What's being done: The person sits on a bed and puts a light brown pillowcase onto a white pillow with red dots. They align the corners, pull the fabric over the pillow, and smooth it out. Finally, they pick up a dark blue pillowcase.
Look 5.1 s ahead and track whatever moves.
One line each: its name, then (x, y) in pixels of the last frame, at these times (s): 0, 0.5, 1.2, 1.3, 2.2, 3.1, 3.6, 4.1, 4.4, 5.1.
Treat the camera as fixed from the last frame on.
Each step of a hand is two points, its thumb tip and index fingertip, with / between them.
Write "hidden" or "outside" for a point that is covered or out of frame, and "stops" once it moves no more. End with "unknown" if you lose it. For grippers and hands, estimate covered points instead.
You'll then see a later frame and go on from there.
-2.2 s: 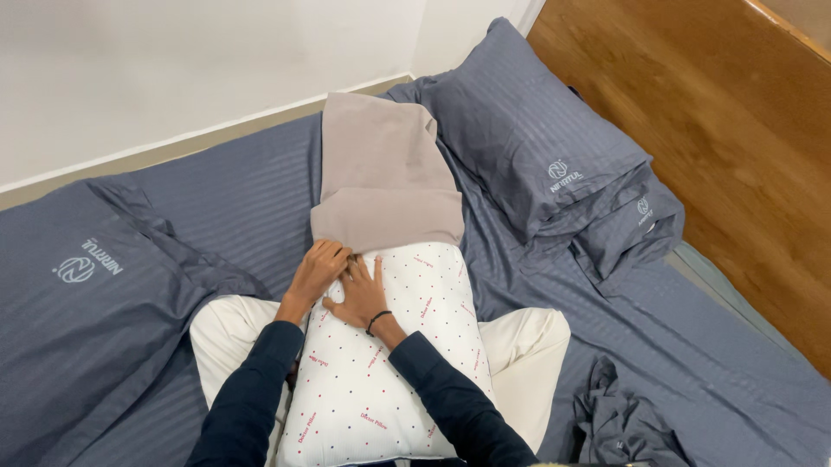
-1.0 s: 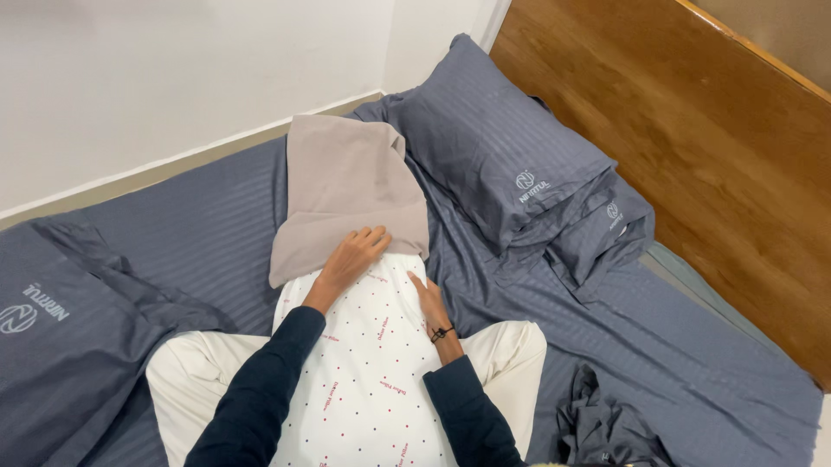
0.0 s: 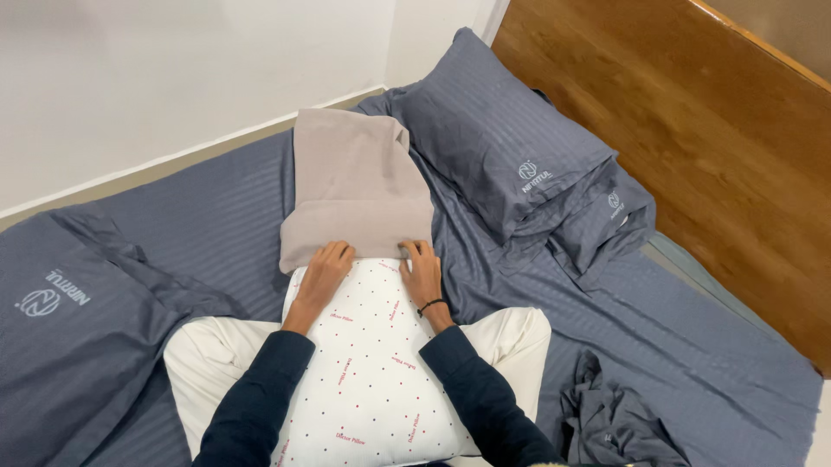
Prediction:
light brown pillowcase: (356, 189) (359, 197) (363, 193) (365, 194) (361, 199) (359, 196) (360, 203) (358, 199) (361, 203) (369, 217)
left hand: (347, 265)/(350, 256) (340, 278)/(340, 270) (305, 276)/(304, 257) (311, 277)/(307, 258) (308, 278)/(286, 261) (406, 262)/(417, 253) (428, 281)/(430, 280) (343, 269)/(353, 254) (322, 283)/(327, 271) (328, 299)/(322, 294)
right hand: (404, 263)/(402, 245) (427, 267)/(422, 242) (401, 286)/(400, 251) (352, 296)/(344, 268) (301, 325)/(312, 283) (430, 285)/(424, 273) (419, 291)/(420, 283) (423, 270)/(425, 250) (430, 272)/(425, 251) (440, 309)/(428, 264)

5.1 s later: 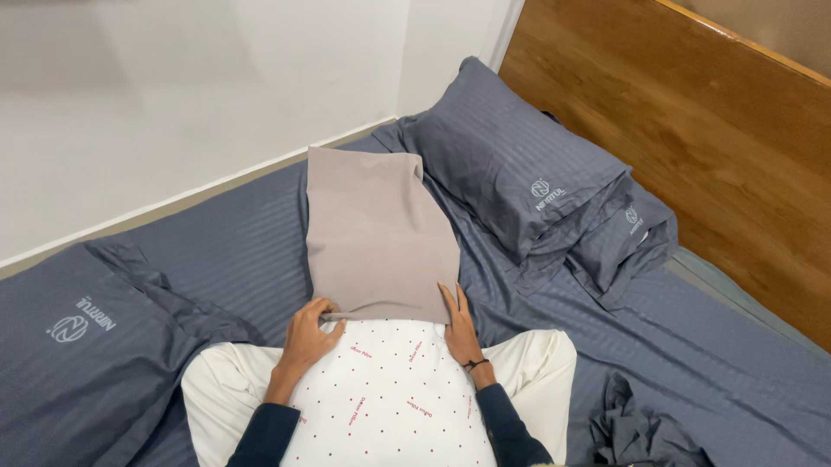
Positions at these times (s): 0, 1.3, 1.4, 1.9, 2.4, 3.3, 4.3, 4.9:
light brown pillowcase: (379, 239) (382, 241) (380, 251) (382, 247) (386, 250) (385, 260) (382, 275) (385, 276)
left hand: (341, 321)/(335, 316) (333, 292)/(328, 295) (329, 291)/(322, 303) (356, 295)/(352, 282) (340, 287)/(334, 280) (335, 294)/(334, 291) (335, 295)/(334, 275) (325, 298)/(319, 288)
right hand: (453, 328)/(440, 284) (449, 289)/(452, 285) (449, 295)/(452, 291) (442, 284)/(439, 276) (450, 285)/(451, 278) (447, 282)/(450, 281) (456, 285)/(459, 272) (459, 287)/(461, 276)

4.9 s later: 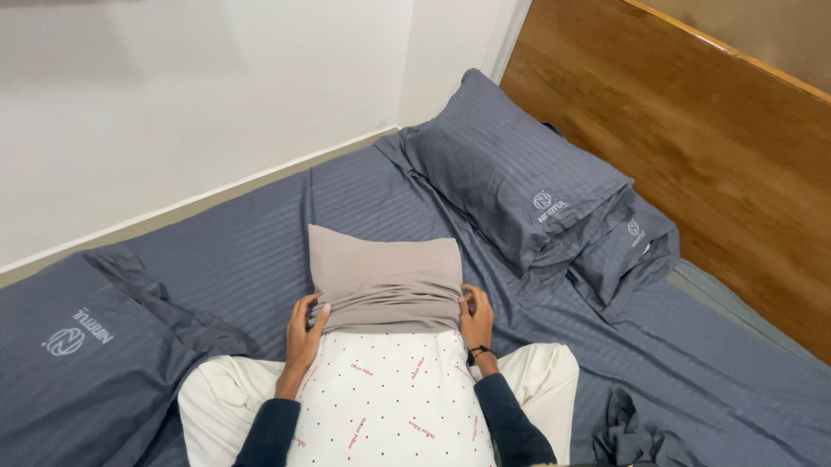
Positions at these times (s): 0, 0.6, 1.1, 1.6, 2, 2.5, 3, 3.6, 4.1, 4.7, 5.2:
light brown pillowcase: (387, 284) (386, 291) (383, 288) (385, 298) (386, 278) (378, 229) (372, 231) (371, 240) (379, 234) stops
white pillow with red dots: (388, 393) (389, 395) (390, 397) (388, 401) (388, 391) (382, 342) (390, 348) (383, 355) (383, 344) (387, 348) (389, 348)
left hand: (327, 306)/(320, 295) (336, 304)/(327, 308) (355, 307)/(344, 299) (341, 312)/(325, 318) (331, 326)/(317, 296) (335, 284)/(331, 266) (342, 272)/(341, 268) (294, 306)/(296, 300) (333, 287)/(323, 264) (315, 296)/(305, 300) (333, 291)/(330, 274)
right hand: (461, 295)/(462, 284) (450, 294)/(453, 289) (435, 312)/(438, 297) (439, 313)/(452, 309) (449, 327)/(459, 287) (389, 300)/(384, 275) (348, 318)/(347, 287) (347, 321)/(348, 291) (327, 323)/(324, 298) (326, 325)/(328, 296) (326, 328)/(327, 309)

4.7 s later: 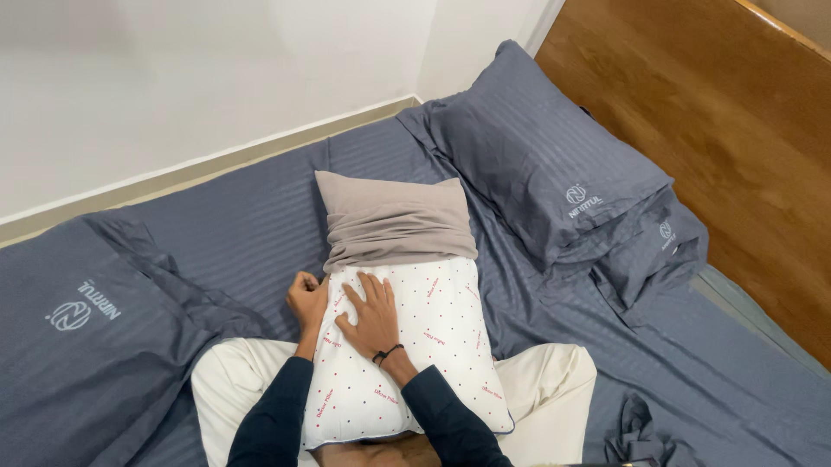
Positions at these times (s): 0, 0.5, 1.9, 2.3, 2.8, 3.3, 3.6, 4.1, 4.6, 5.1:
light brown pillowcase: (397, 222) (398, 219) (393, 221) (384, 219) (382, 220) (387, 222) (387, 225) (391, 222) (394, 237) (395, 250)
white pillow with red dots: (405, 344) (406, 344) (396, 340) (390, 336) (391, 342) (390, 346) (394, 348) (398, 346) (391, 354) (394, 372)
left hand: (327, 278)/(316, 283) (346, 276)/(344, 257) (411, 272)/(418, 257) (426, 242)/(431, 236) (438, 257)/(455, 241) (462, 267)/(464, 264) (436, 276)/(441, 269) (419, 278)/(428, 265) (340, 290)/(336, 270) (350, 313)/(349, 295)
right hand: (343, 316)/(346, 285) (342, 319)/(344, 297) (461, 275)/(452, 285) (439, 274)/(448, 267) (454, 267)/(445, 267) (442, 281)/(439, 269) (454, 281)/(455, 281) (435, 279)/(433, 257) (453, 283)/(458, 259) (462, 305)/(452, 279)

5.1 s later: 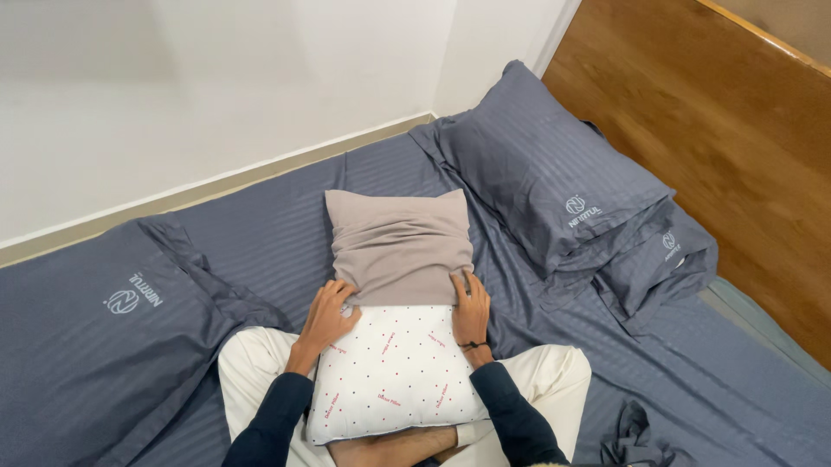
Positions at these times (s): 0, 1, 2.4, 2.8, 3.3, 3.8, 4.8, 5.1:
light brown pillowcase: (400, 249) (398, 245) (400, 246) (407, 208) (390, 228) (388, 226) (395, 213) (402, 198)
white pillow with red dots: (396, 363) (398, 361) (398, 355) (404, 331) (396, 337) (399, 337) (401, 315) (407, 297)
left hand: (356, 306)/(356, 289) (372, 280)/(368, 272) (343, 262)/(339, 251) (355, 230)/(346, 223) (332, 259)/(325, 251) (349, 271)/(347, 257) (335, 263)/(339, 249) (344, 251)/(346, 236)
right hand: (463, 303)/(454, 277) (440, 268)/(441, 258) (462, 279)/(462, 260) (469, 237)/(475, 230) (460, 261)/(465, 251) (400, 282)/(399, 260) (468, 259)/(468, 231) (455, 267)/(462, 236)

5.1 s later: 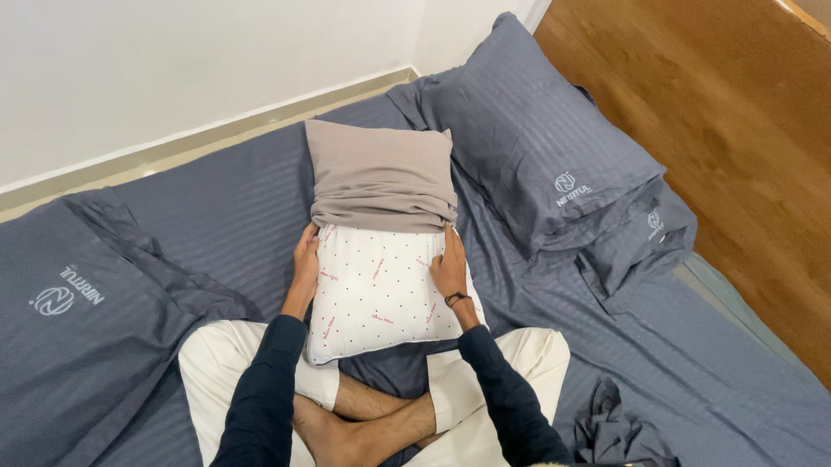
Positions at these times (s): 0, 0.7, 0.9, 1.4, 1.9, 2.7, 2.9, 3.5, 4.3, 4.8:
light brown pillowcase: (383, 179) (390, 179) (387, 181) (379, 191) (378, 194) (374, 180) (376, 184) (374, 191) (381, 198) (389, 213)
white pillow with red dots: (387, 287) (400, 278) (400, 283) (402, 299) (402, 301) (385, 291) (384, 298) (376, 306) (378, 309) (376, 327)
left hand: (318, 236)/(320, 218) (338, 235)/(337, 216) (340, 232)/(341, 220) (328, 257)/(313, 239) (328, 265)/(332, 253) (396, 220)/(405, 207) (427, 218)/(433, 211) (432, 248)/(432, 246) (354, 245)/(362, 230) (321, 279)/(333, 250)
right hand: (439, 255)/(447, 223) (327, 278)/(333, 233) (327, 280)/(336, 234) (324, 294)/(336, 256) (331, 324)/(335, 285) (441, 238)/(431, 239) (431, 246)/(428, 235) (437, 256)/(444, 249) (451, 259)/(452, 231) (448, 278)/(451, 247)

